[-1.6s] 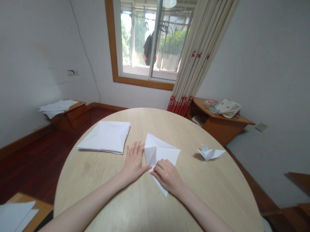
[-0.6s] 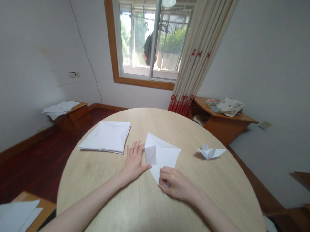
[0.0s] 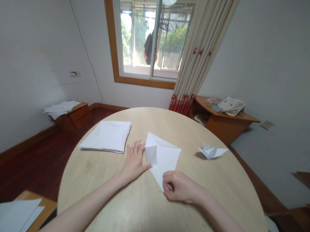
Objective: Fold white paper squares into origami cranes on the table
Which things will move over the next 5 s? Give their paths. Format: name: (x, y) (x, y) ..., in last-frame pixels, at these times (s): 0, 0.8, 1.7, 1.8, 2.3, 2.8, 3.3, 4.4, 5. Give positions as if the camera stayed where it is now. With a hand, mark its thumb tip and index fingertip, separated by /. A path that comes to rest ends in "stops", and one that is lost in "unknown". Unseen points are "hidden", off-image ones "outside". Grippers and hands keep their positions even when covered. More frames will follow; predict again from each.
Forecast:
white origami paper square: (161, 160) (161, 159) (161, 156) (161, 156) (158, 158) (158, 158) stops
left hand: (151, 164)/(146, 145) (150, 163)/(146, 145) (152, 162)/(151, 145) (152, 162)/(154, 147) (154, 166)/(154, 163) (153, 164)/(150, 166) (152, 164)/(151, 165) (151, 180)/(152, 158) (141, 164)/(143, 153)
right hand: (168, 193)/(170, 194) (171, 195)/(171, 197) (162, 167)/(156, 161) (162, 167)/(156, 161) (162, 166)/(156, 160) (182, 160)/(169, 151) (176, 159)/(168, 157) (173, 164)/(166, 164) (175, 160)/(173, 163)

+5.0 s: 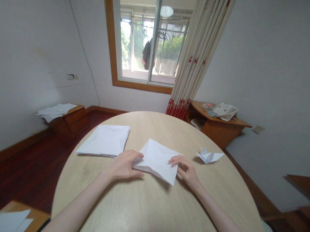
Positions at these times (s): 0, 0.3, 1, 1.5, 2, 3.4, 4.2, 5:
white origami paper square: (156, 161) (157, 164) (156, 165) (156, 165) (156, 165) (159, 178) (154, 174) (155, 175)
left hand: (141, 170)/(143, 159) (142, 160)/(143, 158) (140, 153)/(138, 154) (137, 156)/(136, 158) (136, 157)/(135, 154) (142, 153)/(143, 173) (152, 177)/(155, 165) (151, 178)/(150, 161)
right hand: (174, 165)/(172, 168) (176, 167)/(172, 169) (175, 160)/(179, 164) (175, 164)/(177, 163) (176, 163)/(176, 162) (175, 167)/(171, 175) (159, 178)/(153, 165) (157, 177)/(157, 162)

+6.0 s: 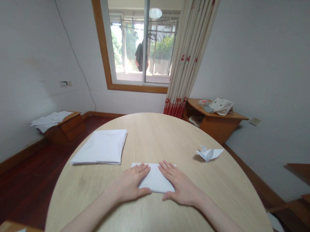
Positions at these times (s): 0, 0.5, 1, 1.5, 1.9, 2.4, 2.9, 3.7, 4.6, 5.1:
white origami paper square: (155, 178) (155, 177) (157, 188) (157, 186) (157, 180) (155, 179) (154, 179) (156, 178) (157, 171) (157, 169)
left hand: (149, 191)/(151, 169) (149, 176)/(148, 177) (142, 171)/(152, 164) (139, 165)/(148, 162) (138, 163)/(146, 161) (145, 175)/(151, 167) (146, 175)/(152, 167) (148, 179)/(152, 175) (147, 204)/(155, 179) unknown
right hand: (161, 201)/(157, 167) (164, 197)/(159, 170) (177, 173)/(168, 167) (183, 170)/(173, 160) (176, 169)/(167, 163) (165, 176)/(159, 171) (163, 189)/(154, 184) (163, 182)/(157, 174) (163, 204)/(159, 170) (170, 201)/(160, 176)

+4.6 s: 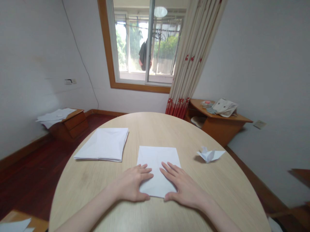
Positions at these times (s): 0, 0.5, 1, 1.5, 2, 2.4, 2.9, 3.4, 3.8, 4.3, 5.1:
white origami paper square: (157, 170) (157, 168) (158, 166) (157, 165) (156, 164) (155, 162) (155, 164) (155, 167) (155, 167) stops
right hand: (162, 202)/(159, 169) (169, 199)/(159, 174) (177, 185)/(168, 176) (183, 172)/(171, 161) (176, 172)/(164, 160) (164, 178)/(157, 162) (160, 179)/(154, 167) (160, 176)/(156, 167) (164, 175)/(158, 166) (173, 177)/(170, 159) (174, 172)/(174, 151)

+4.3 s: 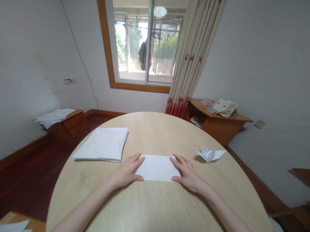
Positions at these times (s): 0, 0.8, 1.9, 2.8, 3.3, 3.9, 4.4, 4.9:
left hand: (143, 179)/(144, 158) (142, 181)/(144, 152) (145, 166)/(144, 151) (146, 169)/(144, 168) (147, 173)/(148, 174) (148, 177)/(152, 161) (130, 168)/(148, 160) (133, 167)/(149, 159)
right hand: (173, 177)/(170, 159) (174, 172)/(174, 151) (179, 163)/(172, 158) (177, 171)/(170, 162) (178, 169)/(170, 160) (179, 171)/(170, 160) (181, 169)/(172, 157) (181, 169)/(175, 155)

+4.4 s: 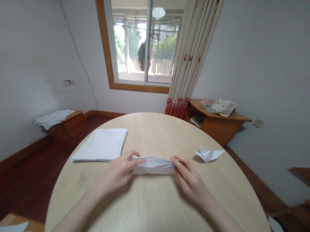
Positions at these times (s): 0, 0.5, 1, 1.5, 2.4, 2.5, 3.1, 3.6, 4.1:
white origami paper square: (154, 166) (154, 166) (155, 167) (158, 170) (158, 175) (158, 175) stops
left hand: (128, 169)/(147, 160) (131, 168)/(148, 160) (141, 163)/(145, 153) (145, 167)/(151, 164) (151, 180)/(157, 177) (152, 181)/(157, 179) (142, 170)/(148, 167) (145, 165)/(146, 166) (152, 179)/(150, 160)
right hand: (179, 170)/(170, 158) (179, 169)/(173, 156) (176, 169)/(172, 166) (173, 176)/(165, 173) (172, 181)/(164, 183) (173, 181)/(164, 182) (171, 179)/(164, 178) (173, 178)/(166, 174) (172, 171)/(167, 167)

